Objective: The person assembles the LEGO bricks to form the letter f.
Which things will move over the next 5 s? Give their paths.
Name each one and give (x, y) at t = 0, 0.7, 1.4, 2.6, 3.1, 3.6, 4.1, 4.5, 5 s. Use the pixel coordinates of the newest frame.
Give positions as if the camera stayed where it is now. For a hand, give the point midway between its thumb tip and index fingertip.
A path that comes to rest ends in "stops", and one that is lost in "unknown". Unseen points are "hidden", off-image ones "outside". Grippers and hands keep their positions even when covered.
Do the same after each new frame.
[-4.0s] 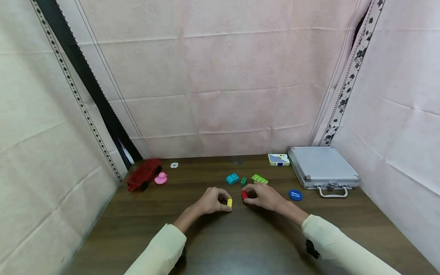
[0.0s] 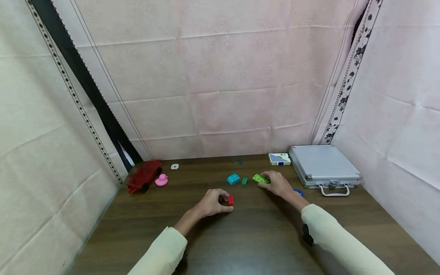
long lime green LEGO brick: (261, 180) (262, 180) (245, 186) (232, 198) stops
right hand: (258, 179) (258, 180) (243, 186) (229, 200) (229, 200) (237, 185) (243, 181) stops

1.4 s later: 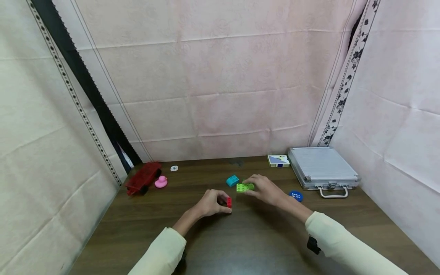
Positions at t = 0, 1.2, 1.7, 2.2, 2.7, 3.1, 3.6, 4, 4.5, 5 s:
long lime green LEGO brick: (245, 187) (231, 200) stops
small dark green LEGO brick: (244, 182) (244, 182) (244, 182) (244, 182) (244, 182) (244, 183) (243, 182) (239, 184) (234, 190) (230, 195)
right hand: (242, 188) (228, 201) (228, 201) (236, 187) (242, 182) (241, 183) (240, 182) (237, 183) (231, 190) (227, 196)

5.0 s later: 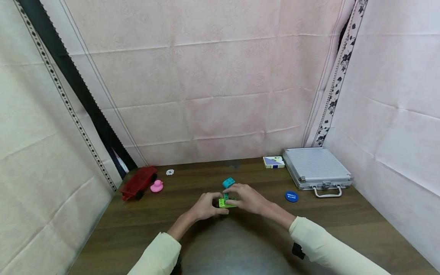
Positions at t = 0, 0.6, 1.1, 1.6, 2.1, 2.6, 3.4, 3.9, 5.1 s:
turquoise LEGO brick: (228, 183) (228, 183) (228, 183) (228, 183) (228, 183) (228, 182) (234, 187) (237, 186) (241, 184)
right hand: (223, 198) (223, 199) (222, 201) (222, 197) (229, 184) (230, 182) (233, 185) (234, 184) (237, 184)

